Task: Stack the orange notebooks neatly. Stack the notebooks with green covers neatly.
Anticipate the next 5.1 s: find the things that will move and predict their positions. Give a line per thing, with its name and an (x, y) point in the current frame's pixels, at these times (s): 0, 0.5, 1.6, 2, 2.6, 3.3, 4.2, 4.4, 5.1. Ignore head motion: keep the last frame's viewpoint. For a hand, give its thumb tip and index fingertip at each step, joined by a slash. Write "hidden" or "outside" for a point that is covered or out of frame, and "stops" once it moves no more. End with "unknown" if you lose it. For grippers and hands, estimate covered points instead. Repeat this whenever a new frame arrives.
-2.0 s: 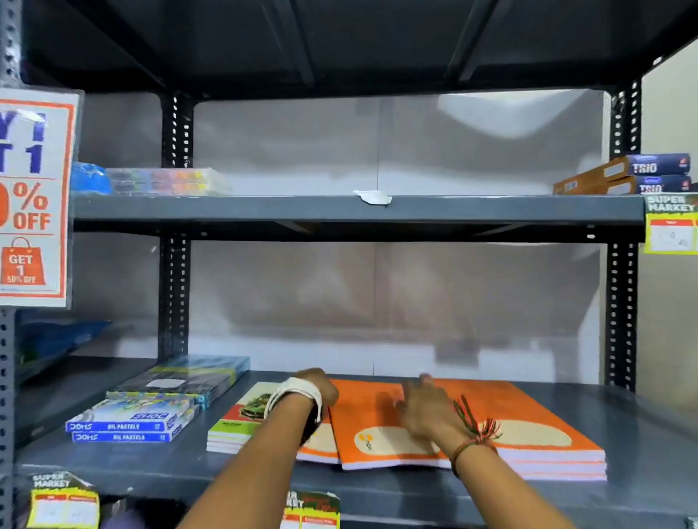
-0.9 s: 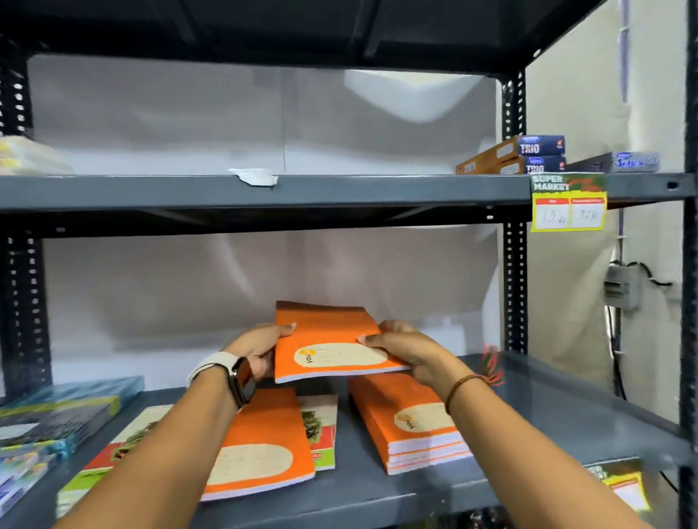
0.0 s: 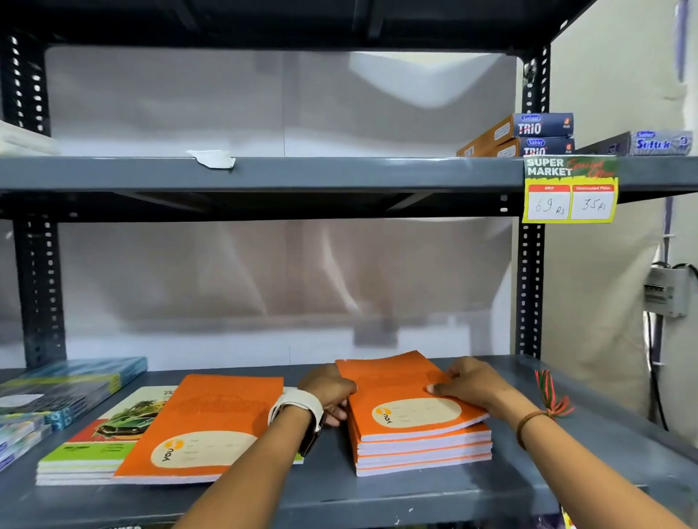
orange notebook: (404, 393) (401, 396) (376, 400) (376, 400) hidden hidden hidden hidden hidden
orange notebook: (213, 425) (213, 425) (234, 409) (306, 349) (408, 387) (414, 388) stops
green notebook with car cover: (297, 453) (297, 453) (297, 453) (297, 453) (297, 453) (297, 453) (259, 421) (259, 407) (125, 402)
left hand: (355, 388)/(349, 393) (349, 379)/(340, 393) (199, 378)/(192, 390) (253, 330)/(252, 342) (357, 373)/(345, 375) (332, 362)/(321, 371) (243, 399)/(232, 398) (246, 375)/(224, 392) (134, 387)/(102, 394)
right hand: (423, 387)/(444, 387) (416, 382)/(434, 384) (235, 397)/(256, 388) (345, 341)/(342, 332) (440, 374)/(439, 368) (419, 366)/(422, 358) (252, 426)/(301, 420) (256, 405)/(303, 407) (193, 403)/(207, 389)

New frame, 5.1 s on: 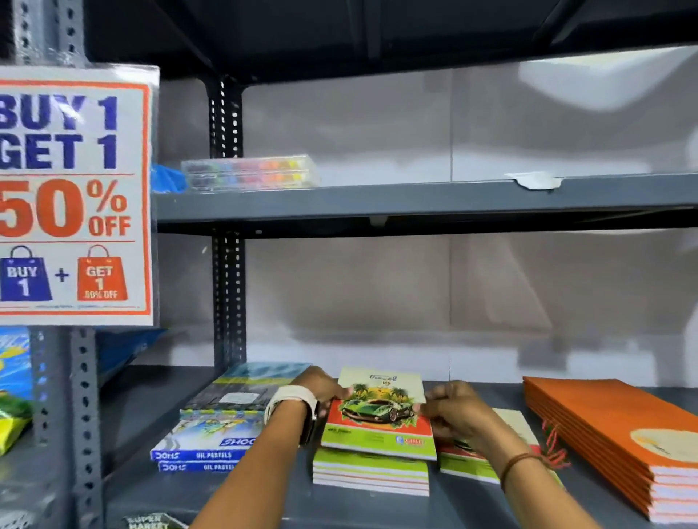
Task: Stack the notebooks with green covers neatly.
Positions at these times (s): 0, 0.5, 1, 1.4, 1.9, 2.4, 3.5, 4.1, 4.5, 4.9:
green notebook with car cover: (378, 411) (368, 427) (382, 428) (382, 428) (382, 428) (382, 428) hidden hidden hidden hidden
green notebook with car cover: (496, 443) (496, 443) (496, 443) (499, 442) (509, 434) (444, 388) (372, 424) stops
stack of green notebooks: (372, 464) (372, 464) (372, 464) (372, 464) (372, 464) (372, 464) (372, 464) (372, 443) stops
left hand: (355, 395)/(334, 400) (349, 412)/(326, 416) (362, 391)/(352, 378) (450, 407)/(439, 399) (450, 404)/(437, 405) (397, 366)/(384, 384) (345, 411)/(323, 425) (330, 377)/(333, 382) (334, 378)/(334, 386) (328, 379)/(351, 395)
right hand: (415, 416)/(422, 403) (405, 428)/(424, 425) (443, 385)/(460, 403) (518, 428)/(522, 432) (508, 422)/(523, 390) (464, 396)/(469, 382) (412, 430)/(415, 411) (408, 372)/(385, 411) (407, 374)/(394, 403) (419, 374)/(399, 413)

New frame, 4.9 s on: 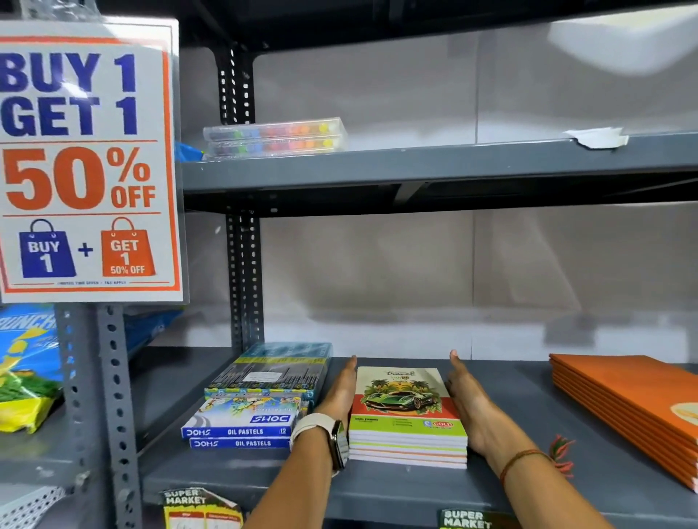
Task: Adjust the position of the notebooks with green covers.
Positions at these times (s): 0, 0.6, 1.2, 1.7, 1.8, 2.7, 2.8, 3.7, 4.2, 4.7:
green notebook with car cover: (402, 398) (409, 402) (408, 401) (407, 401) (406, 402) (404, 398) (404, 398) (403, 399) (405, 399) (435, 404)
stack of green notebooks: (405, 419) (414, 428) (411, 426) (408, 424) (407, 424) (407, 420) (407, 420) (405, 420) (405, 421) (432, 424)
left hand: (353, 357)/(376, 374) (410, 469)/(377, 433) (401, 459)/(379, 431) (395, 454)/(378, 433) (394, 453)/(377, 432) (340, 359)/(353, 374) (339, 355)/(355, 375) (335, 350)/(360, 376) (353, 363)/(367, 380) (448, 284)/(436, 296)
right hand: (448, 351)/(429, 390) (436, 467)/(448, 456) (441, 460)/(464, 465) (446, 450)/(464, 458) (446, 451)/(460, 454) (449, 368)/(437, 381) (447, 358)/(440, 369) (443, 351)/(435, 371) (449, 367)/(440, 394) (614, 311)/(601, 330)

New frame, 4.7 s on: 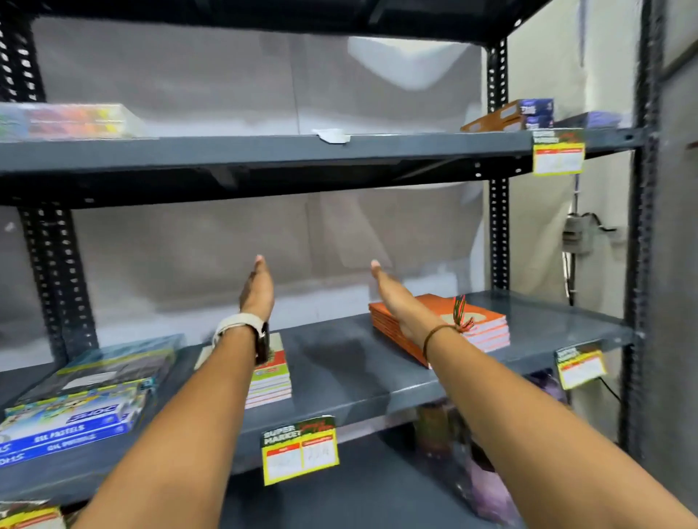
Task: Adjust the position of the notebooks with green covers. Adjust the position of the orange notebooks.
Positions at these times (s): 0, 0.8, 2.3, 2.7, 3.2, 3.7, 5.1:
orange notebook: (442, 312) (425, 320) (432, 315) stops
stack of orange notebooks: (442, 328) (431, 337) (435, 332) (437, 332) (439, 330) (434, 331) (433, 330)
left hand: (265, 255)/(266, 269) (366, 293)/(395, 305) (391, 302)/(422, 312) (395, 300)/(429, 313) (464, 360)/(436, 346) (449, 361)/(429, 346) (455, 344)/(438, 345)
right hand: (377, 260)/(382, 277) (463, 275)/(453, 300) (476, 280)/(462, 312) (480, 280)/(467, 311) (500, 350)/(491, 343) (497, 347)/(489, 346) (493, 342)/(484, 340)

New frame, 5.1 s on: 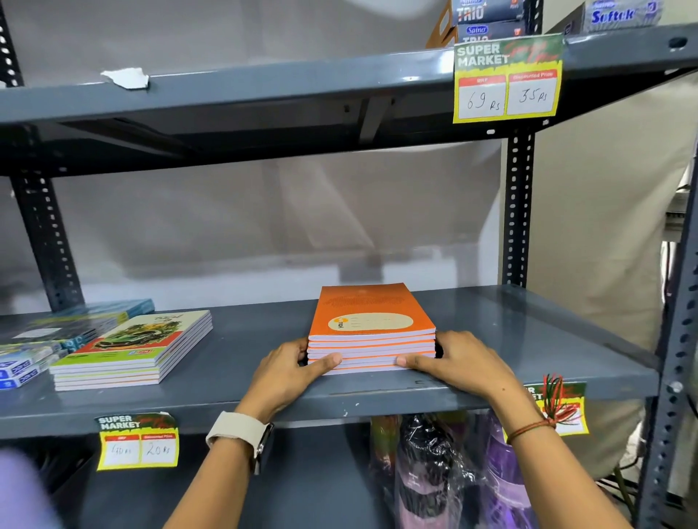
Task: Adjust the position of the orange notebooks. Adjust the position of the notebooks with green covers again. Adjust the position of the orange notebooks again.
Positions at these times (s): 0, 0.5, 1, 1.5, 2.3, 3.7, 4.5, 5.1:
orange notebook: (369, 310) (368, 311) (368, 311) (368, 311) (368, 311) (368, 311) (373, 312) (344, 314)
green notebook with car cover: (136, 337) (136, 337) (136, 337) (136, 337) (188, 338) (226, 338) stops
stack of green notebooks: (136, 353) (136, 353) (136, 353) (136, 353) (186, 353) (221, 353) stops
stack of orange notebooks: (370, 329) (372, 332) (372, 332) (372, 332) (372, 332) (372, 332) (378, 333) (348, 335)
left hand: (344, 355)/(339, 351) (304, 295)/(307, 299) (186, 251)/(191, 254) (98, 303)/(127, 316) (147, 304)/(175, 318) (281, 251)/(287, 258) (344, 312)/(338, 309) (310, 312)/(301, 312)
right hand: (397, 360)/(409, 354) (385, 281)/(407, 270) (234, 250)/(262, 248) (167, 290)/(208, 300) (212, 297)/(234, 312) (355, 220)/(380, 225) (401, 284)/(396, 313) (369, 286)/(358, 317)

